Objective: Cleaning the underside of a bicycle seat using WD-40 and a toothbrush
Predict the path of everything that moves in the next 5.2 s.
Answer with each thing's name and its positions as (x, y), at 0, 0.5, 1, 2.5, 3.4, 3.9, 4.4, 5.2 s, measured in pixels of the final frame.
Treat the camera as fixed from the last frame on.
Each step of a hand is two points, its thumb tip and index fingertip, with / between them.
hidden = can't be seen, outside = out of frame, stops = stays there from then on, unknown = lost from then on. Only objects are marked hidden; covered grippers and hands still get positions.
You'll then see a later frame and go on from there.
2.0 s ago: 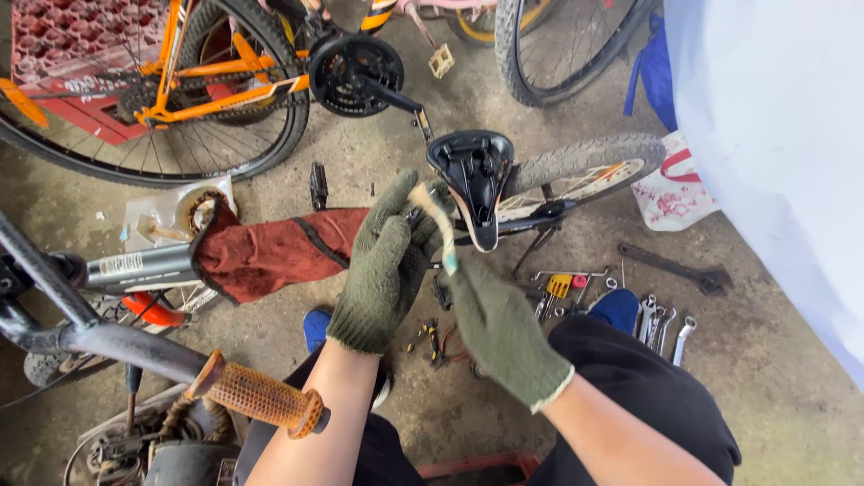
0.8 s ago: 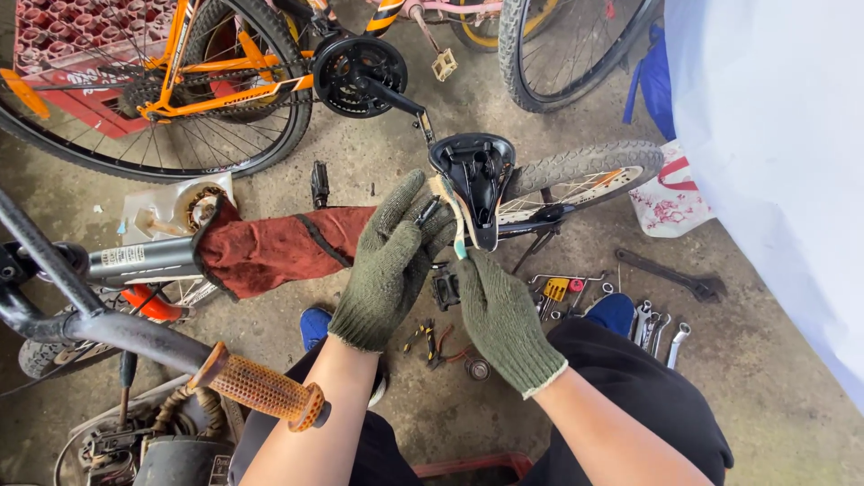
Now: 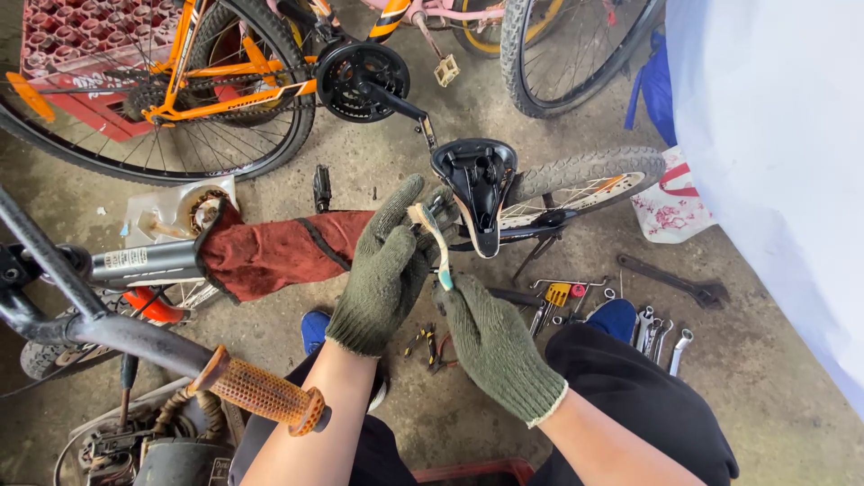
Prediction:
white and teal toothbrush: (440, 240) (458, 223) (437, 250) (435, 255) (460, 231) (474, 222) (454, 244) (471, 222)
dark metal bolt: (433, 208) (426, 220) (439, 216) (432, 214) (451, 209) (450, 223) (449, 212) (442, 222)
left hand: (407, 236)/(418, 183) (406, 236)/(421, 185) (413, 235)/(426, 187) (412, 232)/(422, 182) (435, 226)/(436, 183) (437, 240)/(442, 187) (434, 231)/(438, 184) (435, 233)/(442, 185)
right hand: (453, 298)/(445, 282) (460, 285)/(453, 271) (448, 325)/(448, 311) (449, 294)/(442, 285) (468, 281)/(460, 259) (471, 276)/(468, 267) (456, 281)/(456, 276) (466, 271)/(469, 256)

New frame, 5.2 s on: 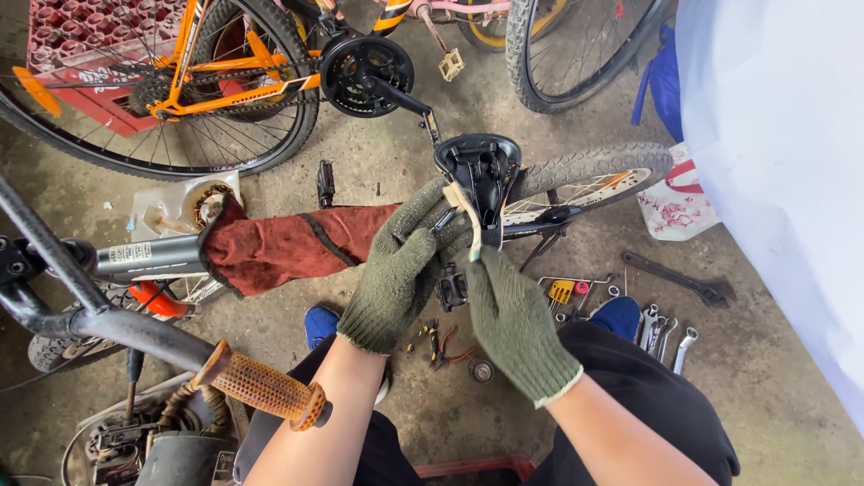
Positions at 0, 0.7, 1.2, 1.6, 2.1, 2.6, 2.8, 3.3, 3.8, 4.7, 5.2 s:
white and teal toothbrush: (474, 220) (464, 234) (466, 228) (452, 242) (470, 225) (523, 217) (509, 223) (557, 188) (550, 191) (495, 209) (477, 233)
dark metal bolt: (444, 220) (450, 216) (441, 223) (442, 209) (445, 226) (471, 228) (482, 228) (510, 226) (501, 230) (463, 212) (466, 202)
left hand: (437, 231)/(445, 183) (440, 233)/(443, 184) (440, 232)/(434, 182) (438, 229)/(429, 183) (446, 237)/(440, 185) (464, 250)/(455, 191) (485, 262)/(476, 210) (494, 252)/(501, 233) (485, 243)/(491, 239) (474, 229)/(479, 228) (463, 233)/(471, 233)
right hand: (468, 269)/(472, 254) (455, 282)/(460, 265) (465, 282)/(463, 260) (461, 302)/(454, 279) (464, 274)/(466, 262) (481, 266)/(491, 241) (478, 254)/(499, 236) (516, 226)/(510, 236) (516, 229)/(515, 243) (506, 251)/(512, 227) (505, 258)/(510, 233)

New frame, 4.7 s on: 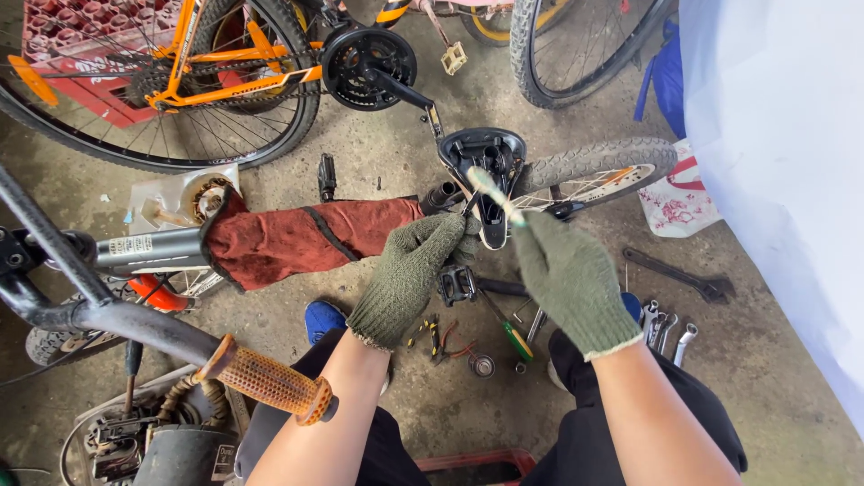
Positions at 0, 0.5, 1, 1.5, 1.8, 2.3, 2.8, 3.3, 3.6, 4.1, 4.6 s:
white and teal toothbrush: (502, 201) (484, 225) (535, 178) (501, 211) (511, 208) (546, 178) (499, 200) (488, 223) (491, 218) (503, 205) (499, 201)
dark metal bolt: (471, 204) (474, 194) (508, 212) (498, 224) (491, 230) (509, 226) (475, 204) (477, 203) (477, 199) (479, 206) (476, 206)
left hand: (483, 221)/(487, 220) (471, 226)/(479, 226) (511, 236)/(516, 236) (501, 239)/(500, 222) (475, 218)/(475, 212) (497, 244)/(498, 230) (471, 205)/(478, 217) (473, 217)/(483, 232) (473, 219)/(484, 236) (474, 222)/(481, 239) (468, 225)/(477, 240)
right hand: (513, 244)/(520, 219) (512, 251)/(517, 226) (502, 227)/(513, 217) (486, 262)/(502, 244) (503, 240)/(509, 229) (515, 217)/(520, 214) (517, 251)/(517, 217) (523, 241)/(528, 218) stops

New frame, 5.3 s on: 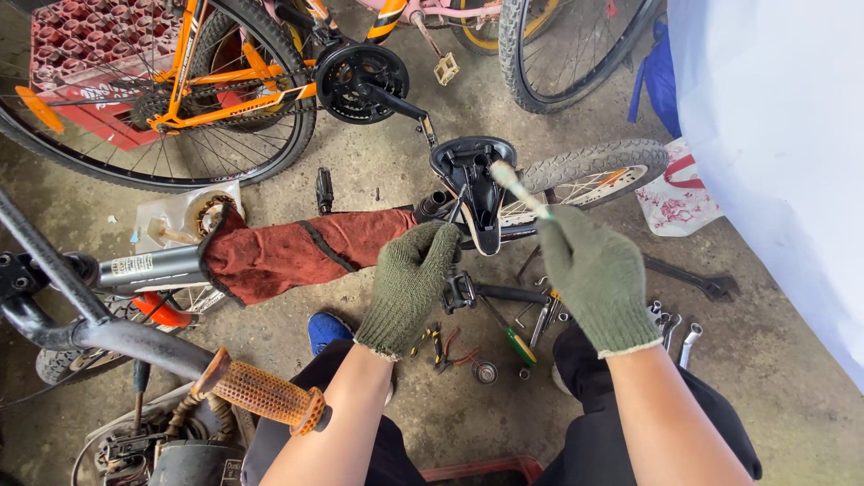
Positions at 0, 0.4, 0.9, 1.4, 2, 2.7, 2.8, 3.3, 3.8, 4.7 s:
white and teal toothbrush: (525, 197) (516, 203) (498, 215) (499, 223) (504, 216) (491, 232) (503, 215) (492, 230) (489, 228) (541, 175)
dark metal bolt: (458, 205) (464, 208) (463, 214) (466, 218) (477, 219) (474, 219) (477, 218) (476, 222) (475, 219) (503, 241)
left hand: (456, 229)/(462, 238) (461, 228)/(467, 244) (462, 232)/(471, 249) (466, 233)/(475, 251) (473, 235)/(484, 249) (472, 235)/(479, 242) (476, 235)/(484, 242) (476, 236)/(483, 241) (475, 234)/(484, 241) (502, 261)/(495, 230)
right hand: (537, 231)/(544, 214) (530, 235)/(537, 218) (527, 240)/(533, 224) (526, 247)/(534, 231) (531, 244)/(546, 216) (521, 255)/(527, 230) (524, 252)/(529, 228) (527, 256)/(527, 225) (527, 266)/(523, 240) (507, 219)/(515, 231)

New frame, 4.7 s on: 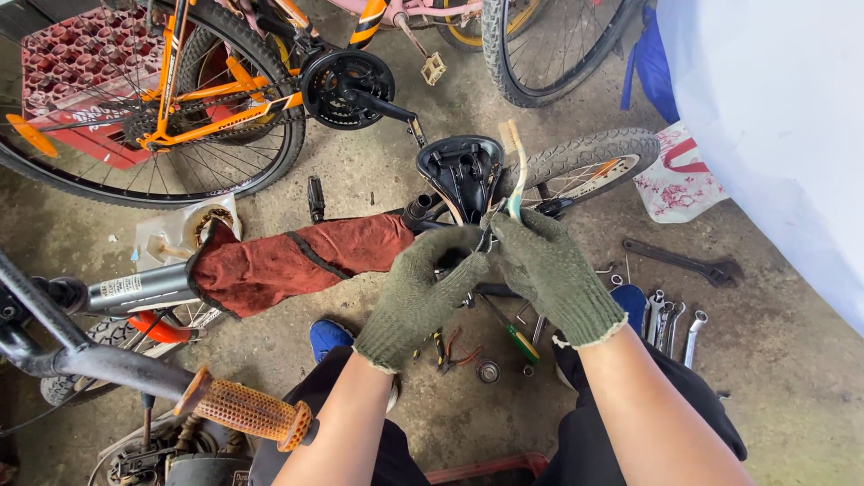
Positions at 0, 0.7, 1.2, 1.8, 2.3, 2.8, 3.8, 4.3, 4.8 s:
white and teal toothbrush: (521, 171) (509, 186) (465, 217) (452, 226) (456, 226) (444, 247) (471, 230) (463, 255) (473, 238)
dark metal bolt: (486, 240) (490, 245) (438, 219) (430, 223) (423, 220) (424, 212) (457, 243) (427, 227) (455, 247)
left hand: (486, 261)/(478, 230) (486, 300)/(463, 201) (448, 239)/(415, 174) (433, 230)/(413, 182) (420, 236)/(419, 186) (416, 235)/(412, 186) (461, 268)/(423, 196) (457, 270)/(418, 197) (464, 273)/(436, 200)
right hand: (490, 218)/(499, 230) (486, 244)/(492, 253) (465, 266)/(466, 262) (462, 293)/(458, 256) (443, 291)/(456, 260) (452, 307)/(450, 280) (477, 278)/(469, 239) (472, 312)/(463, 295) (494, 294)/(480, 273)

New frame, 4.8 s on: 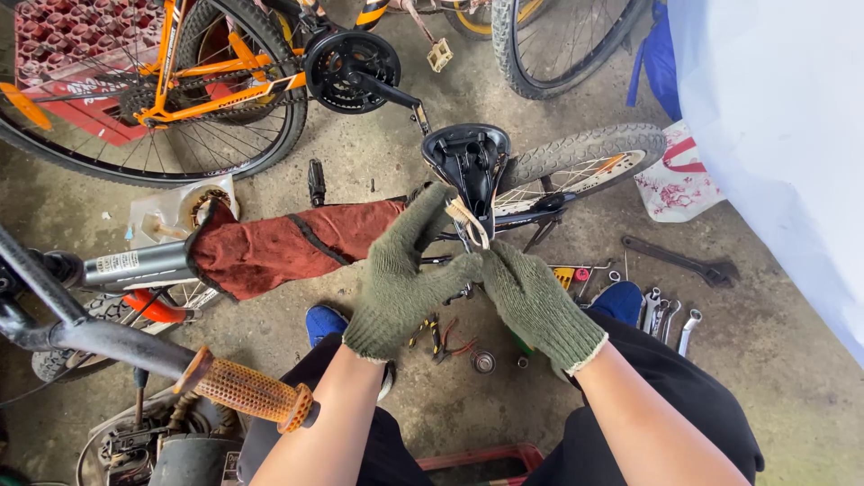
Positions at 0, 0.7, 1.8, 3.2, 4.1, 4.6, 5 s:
white and teal toothbrush: (478, 227) (479, 224) (471, 252) (472, 247) (474, 224) (471, 241) (468, 246)
dark metal bolt: (462, 235) (464, 238) (448, 219) (444, 215) (463, 225) (444, 213) (440, 211)
left hand: (471, 261)/(444, 186) (474, 276)/(445, 200) (461, 259)/(436, 195) (459, 251)/(425, 183) (477, 255)/(430, 191) (464, 246)/(425, 183) (452, 240)/(424, 183)
right hand: (497, 285)/(484, 262) (482, 293)/(466, 268) (477, 316)/(468, 280) (473, 289)/(469, 274) (459, 287)/(478, 258) (467, 284)/(468, 268) (475, 303)/(465, 280)

